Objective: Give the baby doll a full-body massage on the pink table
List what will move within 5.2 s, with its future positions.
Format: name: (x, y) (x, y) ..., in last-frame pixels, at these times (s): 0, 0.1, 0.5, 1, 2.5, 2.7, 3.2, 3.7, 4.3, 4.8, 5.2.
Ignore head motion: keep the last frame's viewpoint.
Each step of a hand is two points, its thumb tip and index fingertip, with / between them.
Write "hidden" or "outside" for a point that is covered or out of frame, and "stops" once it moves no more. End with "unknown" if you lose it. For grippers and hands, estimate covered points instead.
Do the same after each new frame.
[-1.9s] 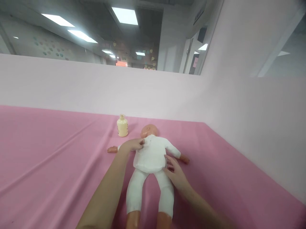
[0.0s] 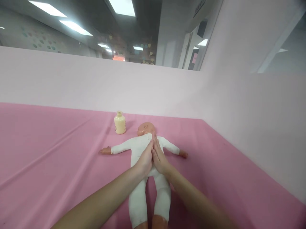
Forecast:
right hand: (152, 149)/(153, 136) (151, 150)/(151, 138) (149, 155)/(146, 144) (150, 154)/(151, 141) (149, 151)/(150, 141) (149, 151)/(150, 141) unknown

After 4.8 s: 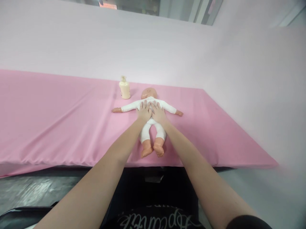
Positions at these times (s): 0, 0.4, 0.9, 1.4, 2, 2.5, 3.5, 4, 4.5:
left hand: (150, 109)/(150, 102) (151, 109)/(150, 102) (149, 109)/(151, 103) (150, 110)/(152, 103) (151, 111)/(152, 104) (154, 102)/(153, 97) (154, 111)/(153, 104) (155, 111)/(153, 114) (154, 102)/(153, 106)
right hand: (152, 110)/(153, 102) (153, 111)/(153, 104) (153, 113)/(152, 105) (153, 114)/(153, 106) (155, 113)/(153, 106) (155, 106)/(157, 100) (152, 113)/(156, 105) (150, 119)/(153, 119) (151, 108)/(149, 105)

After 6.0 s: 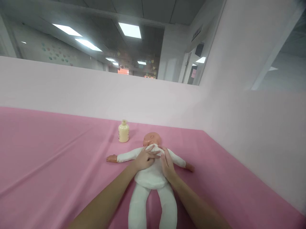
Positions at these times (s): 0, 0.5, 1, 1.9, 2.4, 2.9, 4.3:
left hand: (153, 159)/(160, 160) (158, 159)/(162, 160) (155, 153)/(160, 152) (166, 175)/(167, 181) (155, 150)/(155, 155) (156, 155)/(161, 153) (142, 179)/(146, 152)
right hand: (163, 153)/(159, 147) (157, 155)/(154, 149) (146, 170)/(146, 156) (156, 156)/(148, 157) (150, 169)/(157, 158) (146, 169)/(142, 174) (151, 168)/(158, 159)

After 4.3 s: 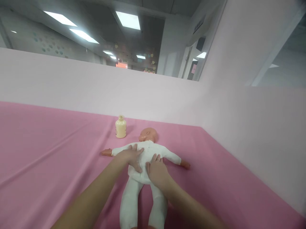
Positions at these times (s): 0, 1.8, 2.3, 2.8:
left hand: (139, 174)/(144, 148) (154, 196)/(159, 165) unknown
right hand: (148, 163)/(156, 154) (151, 155)/(151, 151) (150, 163)/(146, 165) (158, 150)/(154, 145)

